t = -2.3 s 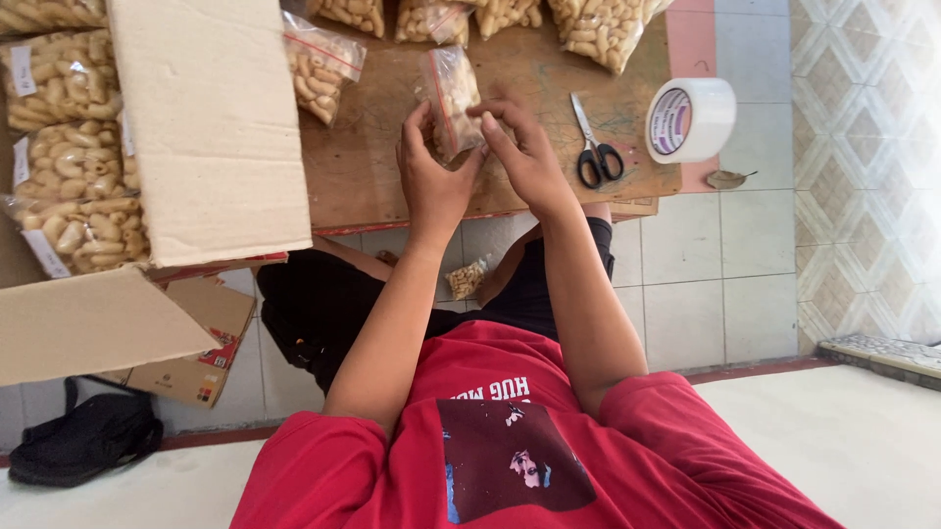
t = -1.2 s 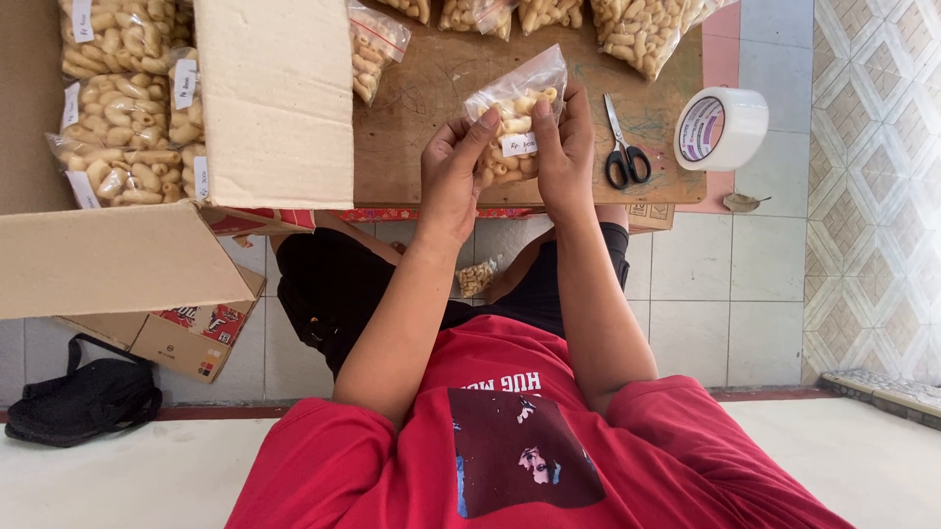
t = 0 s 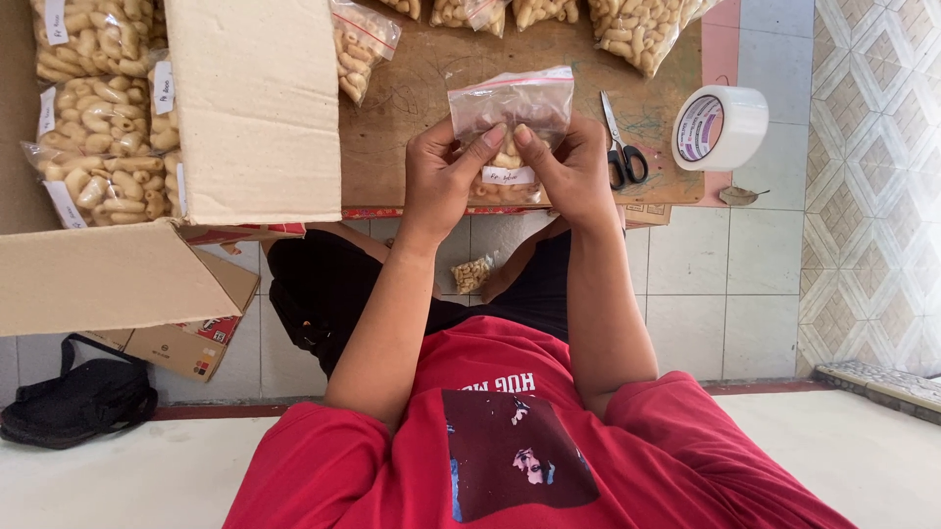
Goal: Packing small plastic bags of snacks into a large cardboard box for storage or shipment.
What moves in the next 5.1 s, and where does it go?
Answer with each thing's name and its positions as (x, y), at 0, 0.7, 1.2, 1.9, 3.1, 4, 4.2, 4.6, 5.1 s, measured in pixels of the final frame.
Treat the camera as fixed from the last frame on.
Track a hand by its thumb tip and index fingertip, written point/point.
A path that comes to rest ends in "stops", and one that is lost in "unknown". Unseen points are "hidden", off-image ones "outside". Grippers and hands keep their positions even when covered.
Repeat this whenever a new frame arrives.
labeled clear bag of macaroni snacks: (509, 144) (526, 133) (529, 147) (522, 124) (527, 108) (516, 105) (512, 105) (515, 101) (523, 115)
left hand: (503, 132)/(505, 124) (538, 158)/(508, 100) (537, 161)/(471, 53) (530, 126)/(491, 59) (525, 131)/(503, 90) (512, 112)/(497, 83) (506, 113)/(491, 82) (516, 123)/(493, 76) (529, 143)/(504, 91)
right hand: (509, 129)/(512, 135) (546, 101)/(577, 67) (526, 126)/(528, 122) (515, 162)/(539, 85) (535, 125)/(546, 73) (531, 113)/(531, 113) (529, 113)/(524, 103) (546, 108)/(542, 101) (536, 118)/(541, 83)

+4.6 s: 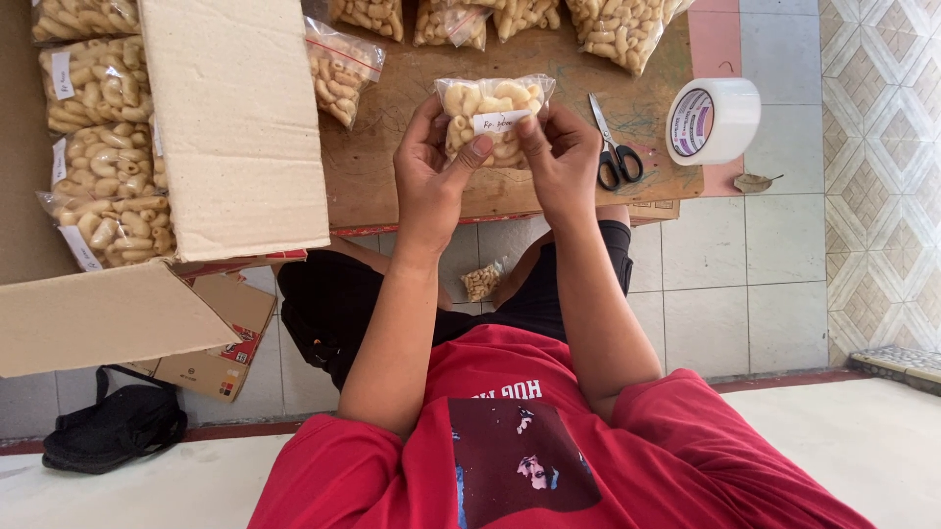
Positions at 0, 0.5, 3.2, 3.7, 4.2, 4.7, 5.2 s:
labeled clear bag of macaroni snacks: (493, 118) (501, 130) hidden hidden (265, 86) (260, 82) (167, 71)
left hand: (493, 139)/(469, 94) (509, 157)/(481, 108) (98, 158)/(27, 84) (49, 137)/outside (40, 146)/outside (51, 136)/outside outside

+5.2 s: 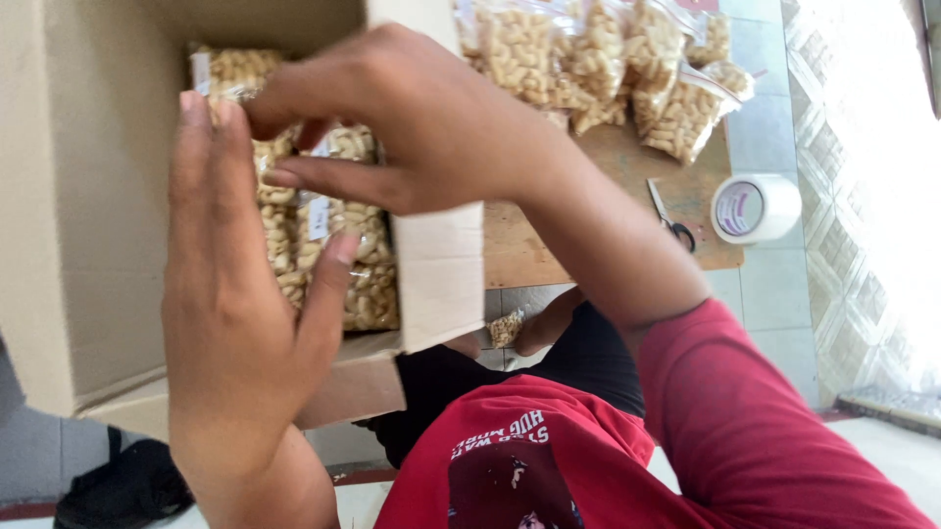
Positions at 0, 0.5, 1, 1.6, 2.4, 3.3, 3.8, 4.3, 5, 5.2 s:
labeled clear bag of macaroni snacks: (595, 51) (595, 51) (596, 57) (599, 140) (613, 249) (621, 269) (606, 258) (602, 257) (609, 262) (617, 280)
left hand: (339, 225)/(221, 117) (685, 228)/(673, 157) (612, 140)/(591, 112) (580, 153)/(571, 149) (628, 252)/(621, 245) (613, 266)/(610, 257) (611, 265)/(603, 260) (597, 249)/(589, 251) (639, 288)/(596, 229) (644, 285)/(586, 210)
right hand: (264, 173)/(249, 143) (638, 145)/(623, 135) (594, 96)/(630, 42) (620, 176)/(634, 148) (646, 233)/(630, 231) (617, 256)/(618, 250) (635, 263)/(621, 254) (662, 261)/(635, 247) (720, 274)/(719, 254) (643, 288)/(635, 261)

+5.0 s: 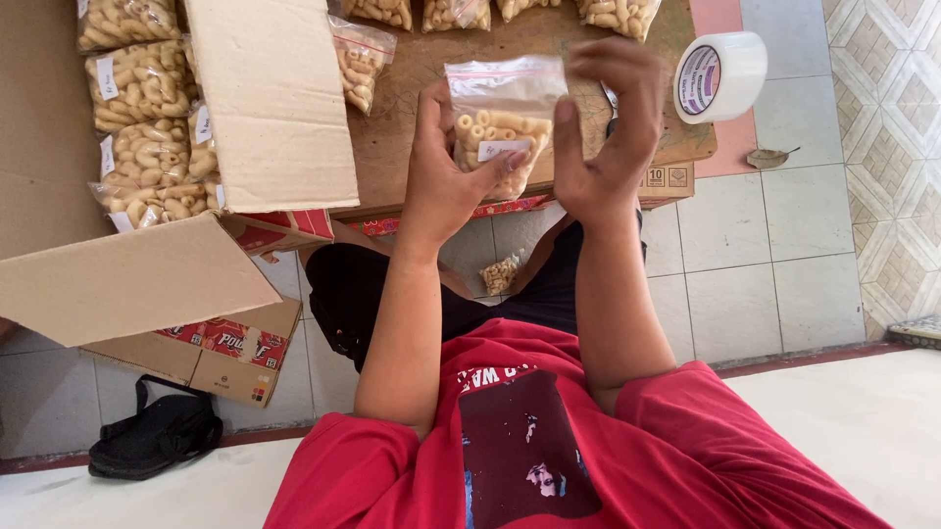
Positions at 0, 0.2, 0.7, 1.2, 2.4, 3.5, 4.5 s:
labeled clear bag of macaroni snacks: (500, 135) (498, 147) (500, 139) (522, 117) (520, 113) (446, 71) outside
left hand: (526, 154)/(471, 93) (529, 150)/(435, 57) (515, 131)/(468, 104) (516, 136)/(476, 83) (510, 123)/(493, 95) (444, 113)/(393, 49) (78, 65)/outside
right hand: (567, 94)/(568, 72) (504, 139)/(497, 110) (505, 177)/(516, 85) (520, 114)/(566, 52) (579, 86)/(559, 130) (484, 37)/outside outside

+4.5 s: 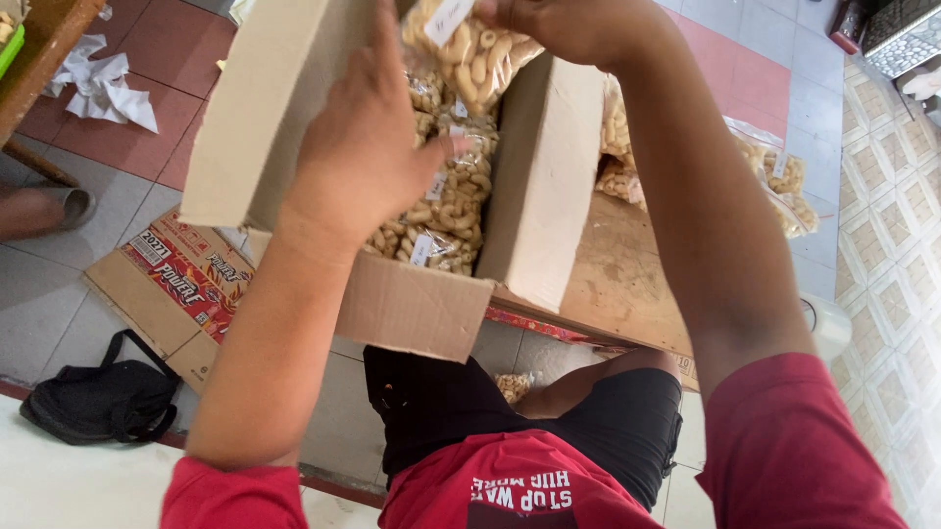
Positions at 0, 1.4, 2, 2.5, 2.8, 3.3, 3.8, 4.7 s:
labeled clear bag of macaroni snacks: (470, 44) (479, 113) (523, 88) hidden hidden hidden hidden hidden
labeled clear bag of macaroni snacks: (760, 235) (760, 235) (760, 235) (760, 235) (760, 235) (768, 230) (763, 235) (764, 302)
left hand: (474, 141)/outside (458, 189)/(459, 129) (526, 98)/(521, 31) (720, 353)/(716, 266) (750, 326)/(724, 276) (739, 262)/(766, 242) (789, 272)/(743, 227) (765, 287)/(761, 279)
right hand: (482, 7)/(481, 5) (471, 94)/(483, 93) (649, 95)/(630, 92) (729, 241)/(719, 230) (759, 274)/(758, 260) (750, 249)/(783, 243) (748, 274)/(751, 247) (811, 295)/(777, 300)

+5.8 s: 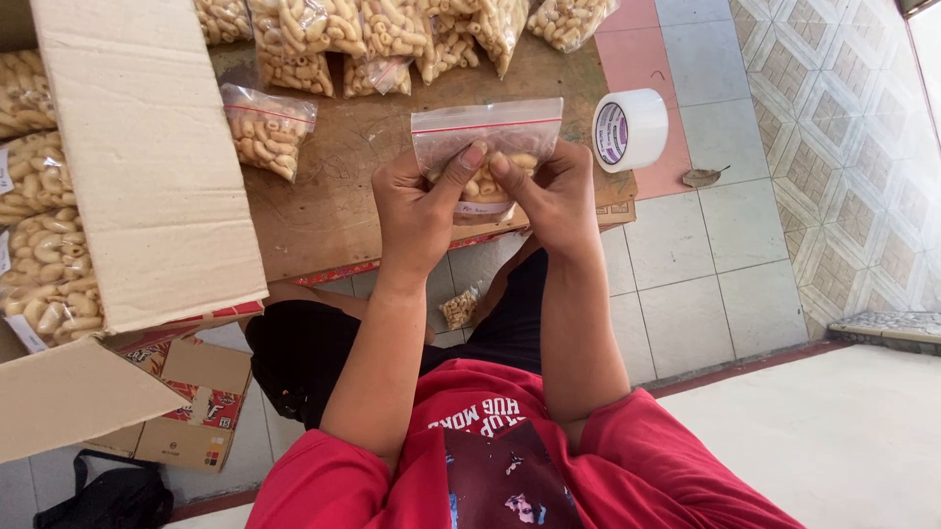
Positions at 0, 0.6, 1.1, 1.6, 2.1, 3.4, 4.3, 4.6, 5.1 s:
labeled clear bag of macaroni snacks: (487, 165) (496, 166) (481, 189) (480, 173) (475, 157) (484, 157) (492, 156) (479, 156) (487, 165)
left hand: (484, 140)/(484, 154) (511, 206)/(481, 150) (517, 197)/(433, 98) (499, 178)/(450, 134) (493, 172)/(451, 123) (505, 174)/(472, 132) (514, 164)/(477, 122) (499, 161)/(459, 124) (505, 166)/(471, 129)
right hand: (485, 161)/(491, 169) (520, 126)/(500, 156) (492, 168)/(482, 154) (495, 194)/(490, 150) (508, 131)/(498, 139) (526, 130)/(515, 142) (540, 129)/(524, 141) (505, 139)/(525, 81) (527, 126)/(526, 118)

